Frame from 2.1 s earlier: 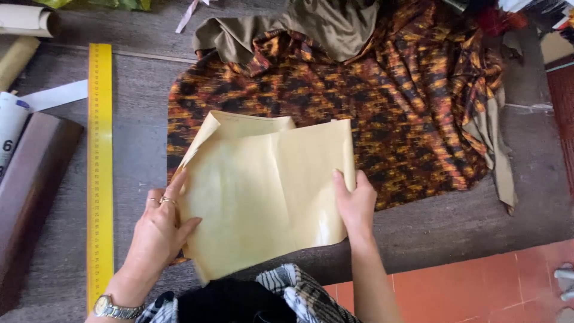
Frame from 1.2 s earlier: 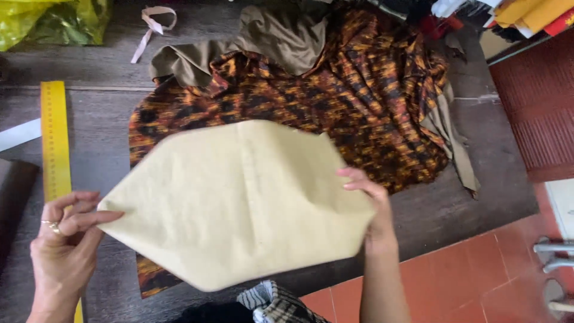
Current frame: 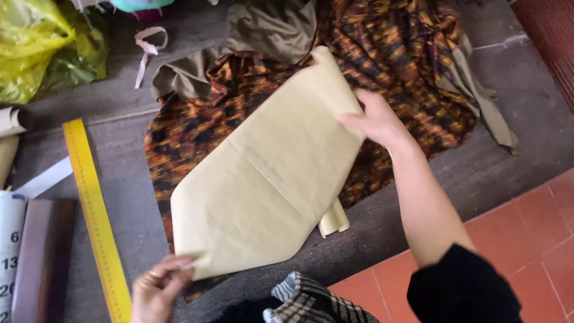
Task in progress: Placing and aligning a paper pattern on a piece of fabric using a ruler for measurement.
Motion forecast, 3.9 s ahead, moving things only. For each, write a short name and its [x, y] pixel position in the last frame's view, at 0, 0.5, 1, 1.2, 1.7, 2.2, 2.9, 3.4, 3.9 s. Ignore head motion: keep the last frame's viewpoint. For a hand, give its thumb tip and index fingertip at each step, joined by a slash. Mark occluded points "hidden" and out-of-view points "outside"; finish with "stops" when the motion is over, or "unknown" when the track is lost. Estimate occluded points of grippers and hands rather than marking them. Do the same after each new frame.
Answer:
cream paper pattern: [265, 175] [269, 170] [271, 168] [272, 169] [275, 174] [282, 182] stops
left hand: [192, 272]/[192, 262] [215, 277]/[219, 264] [217, 277]/[221, 264] [216, 278]/[220, 265] stops
right hand: [339, 117]/[338, 101] [319, 85]/[321, 77] [328, 79]/[333, 70] [332, 78]/[336, 71] [335, 87]/[342, 82] [338, 109]/[349, 103] [340, 116]/[356, 96] stops

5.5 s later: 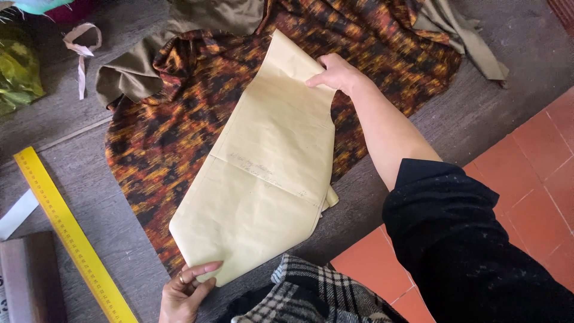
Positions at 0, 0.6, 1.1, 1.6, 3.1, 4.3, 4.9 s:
cream paper pattern: [262, 169] [262, 168] [256, 169] [224, 171] [238, 173] [238, 174] [242, 171]
left hand: [214, 281]/[215, 264] [214, 282]/[215, 266] [208, 254]/[206, 242] [124, 247]/[113, 232] [179, 256]/[144, 230] [159, 225]/[124, 201] [122, 245]/[80, 232]
right hand: [309, 86]/[322, 58] [308, 85]/[323, 57] [305, 83]/[314, 74] [308, 86]/[309, 70] [330, 140]/[328, 109] [217, 209]/[208, 177] [229, 215]/[204, 209]

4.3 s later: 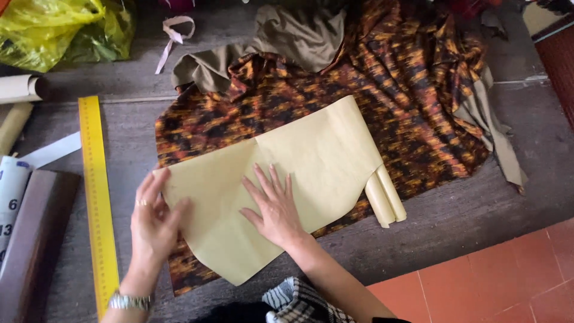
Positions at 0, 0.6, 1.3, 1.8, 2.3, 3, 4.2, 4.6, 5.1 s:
yellow ruler: [99, 206] [99, 206] [104, 197] [170, 188] [201, 118] [202, 198] [282, 146] [274, 148] [269, 152]
left hand: [187, 204]/[167, 172] [140, 212]/[111, 186] [101, 232]/[92, 236] [137, 222]/[133, 235] [206, 147]/[201, 146] [233, 182]/[231, 182] [212, 233]/[220, 207] [206, 235]/[211, 212] [212, 232]/[212, 214]
right hand: [239, 210]/[243, 178] [246, 220]/[227, 205] [244, 221]/[227, 203] [240, 220]/[229, 207] [241, 206]/[242, 193] [262, 192]/[250, 175] [321, 132]/[325, 130] [308, 136]/[315, 135] [304, 139]/[318, 135]

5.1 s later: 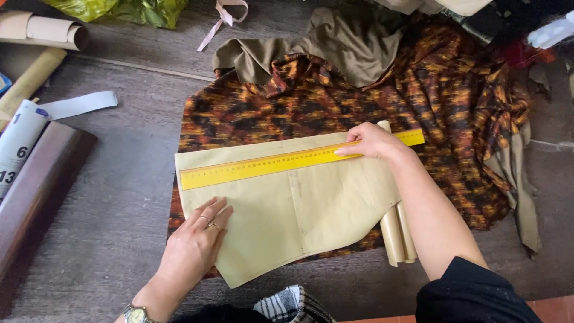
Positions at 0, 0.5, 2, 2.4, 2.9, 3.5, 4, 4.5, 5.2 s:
yellow ruler: [303, 159] [296, 158] [294, 158] [294, 158] [288, 159] [283, 153] stops
left hand: [226, 227]/[229, 207] [226, 226]/[230, 207] [224, 228]/[210, 191] [224, 229]/[212, 191] [224, 232]/[213, 190] [223, 230]/[211, 187] [223, 230]/[212, 186] [223, 230]/[210, 177] [224, 230]/[211, 175]
right hand: [335, 152]/[350, 152] [329, 154]/[348, 152] [323, 156]/[350, 144] [324, 155]/[349, 145] [323, 154]/[351, 144] [321, 145]/[341, 138] stops

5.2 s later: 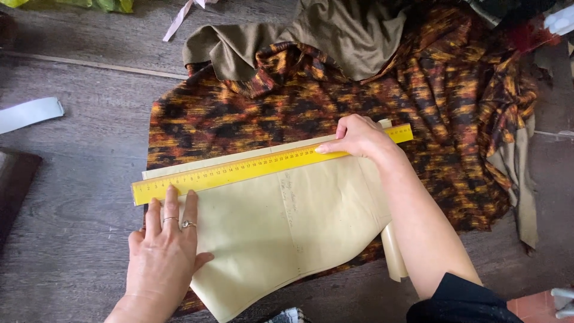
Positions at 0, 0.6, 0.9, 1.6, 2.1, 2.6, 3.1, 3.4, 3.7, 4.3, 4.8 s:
left hand: [209, 256]/[190, 194] [210, 257]/[192, 192] [210, 256]/[192, 191] [210, 255]/[193, 192] [169, 267]/[150, 244] [164, 253]/[171, 245] [205, 300]/[196, 313] [193, 300]/[173, 292] [191, 301]/[173, 274] [192, 271]/[186, 251] [195, 269]/[186, 201]
right hand: [317, 151]/[340, 143] [313, 146]/[329, 132] [273, 182]/[273, 160] [273, 184]/[276, 162] [272, 189]/[276, 166] [273, 191]/[276, 167] [272, 189]/[276, 166] [272, 190]/[275, 168] stops

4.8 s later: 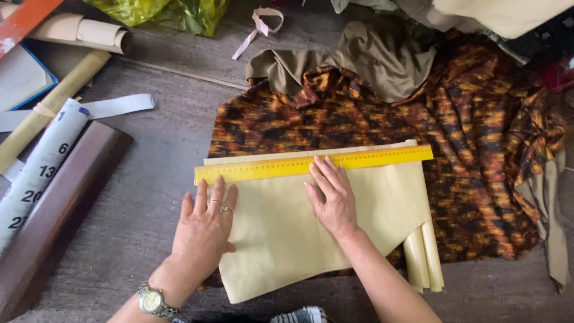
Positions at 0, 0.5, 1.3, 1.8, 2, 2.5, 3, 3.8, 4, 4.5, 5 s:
left hand: [232, 250]/[234, 187] [233, 251]/[236, 187] [233, 250]/[240, 186] [234, 249]/[240, 187] [233, 249]/[240, 187] [234, 249]/[240, 187] [234, 249]/[241, 186] [232, 262]/[240, 191] [230, 264]/[239, 191] [231, 259]/[239, 188] [232, 258]/[241, 189]
right hand: [306, 186]/[310, 165] [305, 184]/[309, 164] [312, 183]/[319, 169] [313, 182]/[319, 168] [313, 182]/[320, 169] [313, 182]/[319, 168] [313, 180]/[319, 167] stops

